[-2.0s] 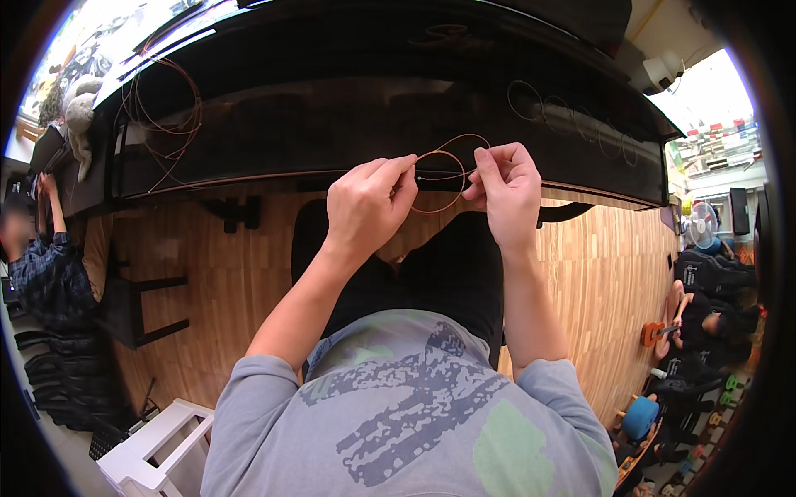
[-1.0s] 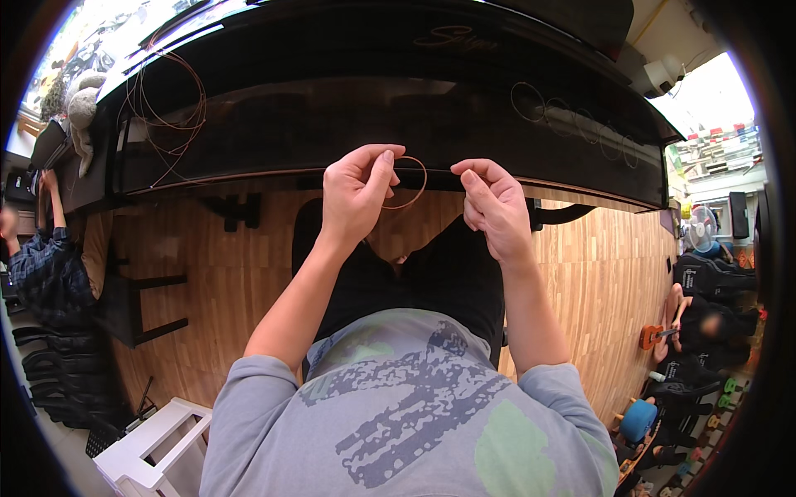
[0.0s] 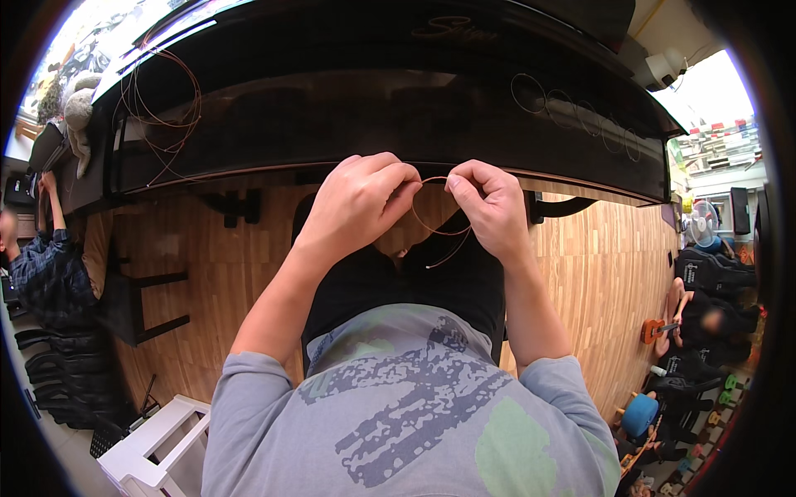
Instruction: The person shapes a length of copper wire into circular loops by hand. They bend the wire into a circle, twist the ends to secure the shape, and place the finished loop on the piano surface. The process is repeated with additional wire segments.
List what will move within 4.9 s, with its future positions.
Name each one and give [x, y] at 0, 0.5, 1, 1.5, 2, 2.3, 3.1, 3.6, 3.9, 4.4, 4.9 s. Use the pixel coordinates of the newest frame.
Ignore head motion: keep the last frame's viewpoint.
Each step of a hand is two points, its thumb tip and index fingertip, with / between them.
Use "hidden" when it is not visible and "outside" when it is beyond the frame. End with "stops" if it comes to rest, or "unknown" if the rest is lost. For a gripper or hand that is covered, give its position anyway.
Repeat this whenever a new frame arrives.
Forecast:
copper wire: [442, 206] [453, 217] [445, 212] [438, 202] [445, 224] [448, 199] [450, 187] [444, 192] [433, 187] [438, 148] [428, 155]
left hand: [411, 188]/[408, 182] [404, 191]/[406, 186] [418, 192]/[419, 186] [413, 176]/[414, 173] [402, 168]/[401, 167] [405, 175]/[399, 160] [423, 174]/[432, 162] [409, 173]/[424, 150] [424, 149]/[429, 151] [378, 141]/[389, 129] [405, 164]/[398, 141]
right hand: [453, 178]/[449, 186] [449, 182]/[440, 185] [448, 181]/[441, 179] [456, 180]/[454, 174] [449, 193]/[441, 187] [463, 170]/[456, 168] [468, 157]/[463, 153] [458, 162]/[452, 162] [448, 169]/[444, 163] [467, 163]/[459, 173] [447, 186]/[445, 184]

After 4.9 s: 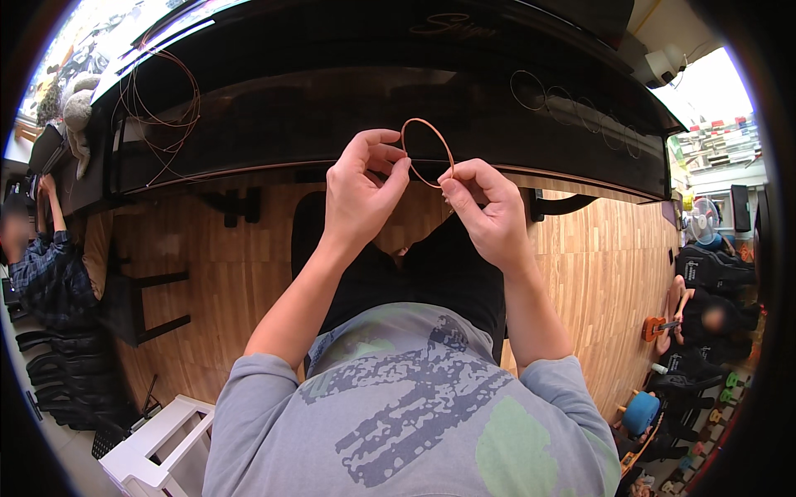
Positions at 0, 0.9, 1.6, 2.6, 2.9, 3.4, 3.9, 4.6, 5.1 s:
copper wire: [428, 153] [435, 151] [442, 160] [423, 191] [418, 179] [426, 186] [440, 177] [450, 174] [443, 200]
left hand: [405, 162]/[397, 139] [395, 162]/[403, 139] [399, 188]/[407, 185] [437, 156]/[434, 151] [424, 136]/[417, 142] [430, 143]/[425, 150] [439, 180]/[442, 181] [434, 204]/[419, 179] [431, 175]/[438, 171]
right hand: [446, 184]/[445, 182] [461, 175]/[460, 176] [480, 162]/[477, 169] [447, 179]/[438, 179] [450, 189]/[441, 173] [439, 189]/[441, 182] [450, 165]/[442, 154] [476, 172]/[472, 159] [464, 183]/[465, 167]

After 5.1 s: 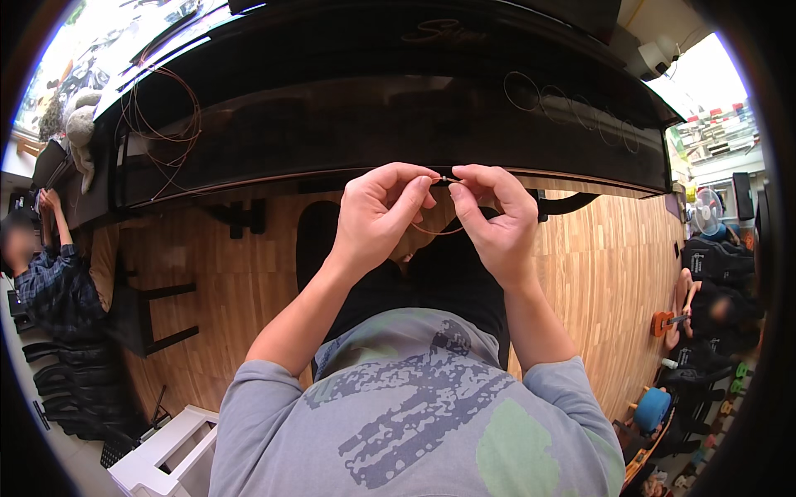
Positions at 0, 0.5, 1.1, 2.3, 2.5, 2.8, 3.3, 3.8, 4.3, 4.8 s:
copper wire: [439, 205] [438, 211] [443, 220] [438, 225] [434, 235] [429, 240] [429, 221] [424, 219] [421, 218] [425, 212]
left hand: [426, 181]/[434, 177] [424, 186]/[430, 173] [429, 205]/[443, 188] [406, 183]/[422, 188] [403, 190]/[415, 205] [411, 208]/[417, 241] [420, 201]/[412, 200] [402, 184]/[403, 183] [414, 199]/[420, 191] [413, 192]/[419, 200]
right hand: [459, 187]/[459, 172] [462, 180]/[457, 179] [465, 177]/[458, 168] [457, 188]/[448, 184] [451, 197]/[445, 191] [448, 211]/[443, 208] [453, 196]/[446, 190] [443, 197]/[439, 183] [439, 197]/[439, 183] [436, 196]/[438, 184]

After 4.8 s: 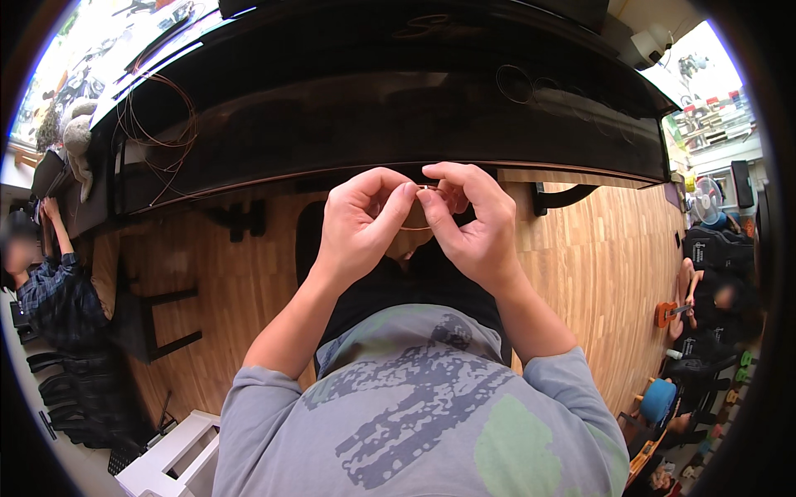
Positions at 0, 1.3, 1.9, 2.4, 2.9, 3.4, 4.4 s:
copper wire: [420, 207] [417, 214] [430, 219] [427, 203] [426, 202] [421, 191] [473, 82]
left hand: [408, 187]/[414, 195] [406, 184]/[411, 169] [415, 196]/[418, 180] [420, 189]/[426, 187] [415, 183]/[417, 173] [411, 169]/[416, 170] [461, 68]/[453, 41]
right hand: [431, 191]/[433, 178] [435, 194]/[433, 171] [444, 189]/[441, 175] [443, 190]/[439, 180] [440, 185]/[439, 175] [436, 182]/[435, 173] [487, 117]/[495, 97]

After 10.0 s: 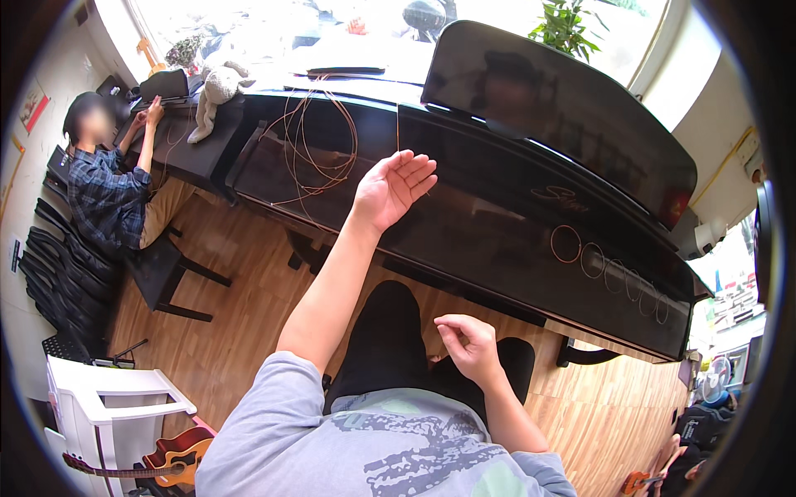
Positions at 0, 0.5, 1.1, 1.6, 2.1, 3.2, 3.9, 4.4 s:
copper wire: [398, 147] [431, 190] [422, 189] [429, 173] [439, 220] [486, 229] [542, 304] [543, 319]
left hand: [397, 154]/[408, 154] [437, 212]/[433, 225] [424, 243]/[427, 248] [381, 141]/[392, 150] [447, 275]/[451, 294] [366, 104]/[354, 84] [496, 259]/[516, 220] [534, 300]/[539, 253]
right hand: [440, 327]/[440, 322] [460, 295]/[459, 291] [425, 205]/[421, 200] [437, 203]/[437, 195] [460, 193]/[457, 183] [504, 266]/[491, 266] [562, 334]/[553, 332] [551, 357]/[545, 351]

